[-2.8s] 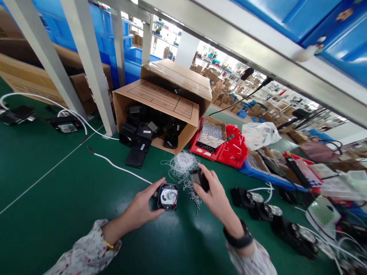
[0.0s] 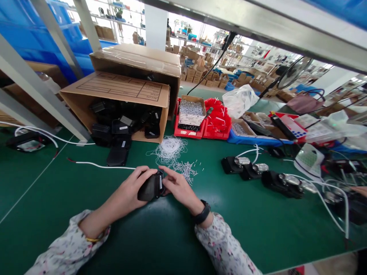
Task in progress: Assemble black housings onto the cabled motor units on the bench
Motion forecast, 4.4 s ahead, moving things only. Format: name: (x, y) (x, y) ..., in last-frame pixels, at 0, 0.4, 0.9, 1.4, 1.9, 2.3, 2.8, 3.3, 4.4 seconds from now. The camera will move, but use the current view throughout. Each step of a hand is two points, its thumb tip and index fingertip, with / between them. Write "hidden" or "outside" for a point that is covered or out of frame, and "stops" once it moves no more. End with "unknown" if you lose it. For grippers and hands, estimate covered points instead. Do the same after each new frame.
motor unit with white cable: (161, 186) (165, 185) (168, 183) (168, 183) (168, 185) (168, 183) (164, 174) (160, 166) (150, 181)
black housing cover: (149, 188) (151, 188) (155, 186) (156, 181) (156, 182) (157, 181) (159, 172) (160, 173) (152, 193)
left hand: (145, 193)/(157, 172) (149, 192)/(160, 172) (155, 191)/(165, 170) (163, 193)/(166, 168) (164, 194)/(167, 169) (164, 192)/(167, 166) (167, 187)/(165, 160) (161, 158)/(161, 164) (147, 202)/(143, 181)
right hand: (162, 180)/(158, 167) (165, 175)/(157, 169) (170, 187)/(164, 168) (171, 190)/(164, 167) (171, 191)/(165, 167) (171, 190)/(167, 165) (163, 175)/(162, 174) (165, 163)/(164, 166) (160, 198)/(149, 187)

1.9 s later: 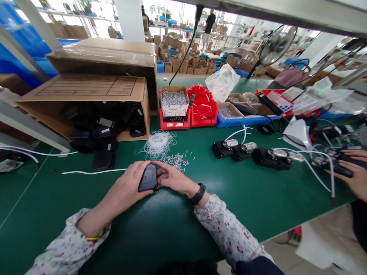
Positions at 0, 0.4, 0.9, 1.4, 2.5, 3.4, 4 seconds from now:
motor unit with white cable: (157, 180) (157, 177) (152, 169) (147, 162) (136, 180) (141, 184) (170, 184)
black housing cover: (148, 179) (149, 177) (149, 169) (150, 170) (143, 192) (147, 195) (173, 191)
left hand: (152, 189)/(152, 164) (152, 187)/(151, 161) (154, 182)/(150, 156) (145, 154)/(148, 161) (136, 200)/(129, 180) (142, 203)/(139, 180) (149, 174)/(157, 170)
right hand: (159, 185)/(150, 163) (158, 184)/(153, 161) (147, 171)/(148, 170) (151, 159)/(151, 161) (149, 194)/(135, 185) (155, 197)/(144, 191) (188, 167)/(185, 164)

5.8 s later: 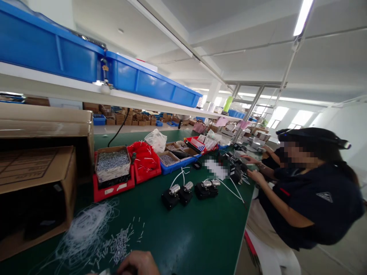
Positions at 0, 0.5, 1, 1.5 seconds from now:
small silver screws: hidden hidden (132, 229) (107, 243)

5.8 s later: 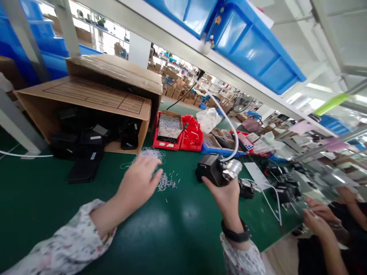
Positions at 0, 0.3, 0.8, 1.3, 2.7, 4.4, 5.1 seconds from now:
motor unit with white cable: (224, 170) (207, 187) (195, 174) (200, 173) (216, 170) hidden hidden
black housing cover: (214, 173) (202, 191) (191, 177) (198, 178) (213, 174) hidden hidden
left hand: (167, 179)/(167, 172) (186, 193)/(190, 182) (176, 179)/(179, 167) (195, 184)/(205, 166) (210, 182)/(214, 161) outside outside
right hand: (204, 177)/(219, 168) (197, 191)/(206, 186) (187, 180)/(198, 173) (255, 202)/(265, 209) unknown

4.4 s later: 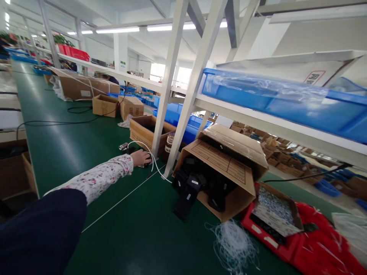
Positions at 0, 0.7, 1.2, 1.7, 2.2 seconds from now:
motor unit with white cable: (144, 159) (139, 178) (130, 206) (132, 203) (134, 200)
left hand: (149, 164)/(151, 160) (137, 183)/(145, 172) (137, 230)/(149, 201) (148, 211)/(152, 205) (142, 226)/(153, 203)

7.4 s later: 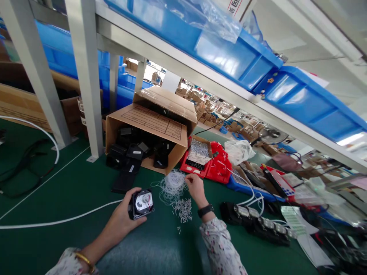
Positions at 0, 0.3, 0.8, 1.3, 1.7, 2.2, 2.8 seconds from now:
motor unit with white cable: (142, 203) (141, 204) (142, 203) (142, 204) (142, 204) (142, 203) (156, 214)
thin translucent gasket ring: hidden (176, 183) (189, 180) (186, 172) (183, 178) (210, 250) (209, 253)
left hand: (143, 216)/(141, 190) (143, 215)/(140, 190) (144, 214)/(140, 189) (145, 214)/(140, 190) (144, 214)/(140, 190) (146, 213)/(139, 189) (157, 229)/(156, 199)
right hand: (186, 180)/(185, 181) (178, 181)/(179, 182) (197, 174)/(197, 176) (191, 165)/(192, 168) (186, 172)/(189, 175) (214, 232)/(216, 232) (208, 246)/(205, 234)

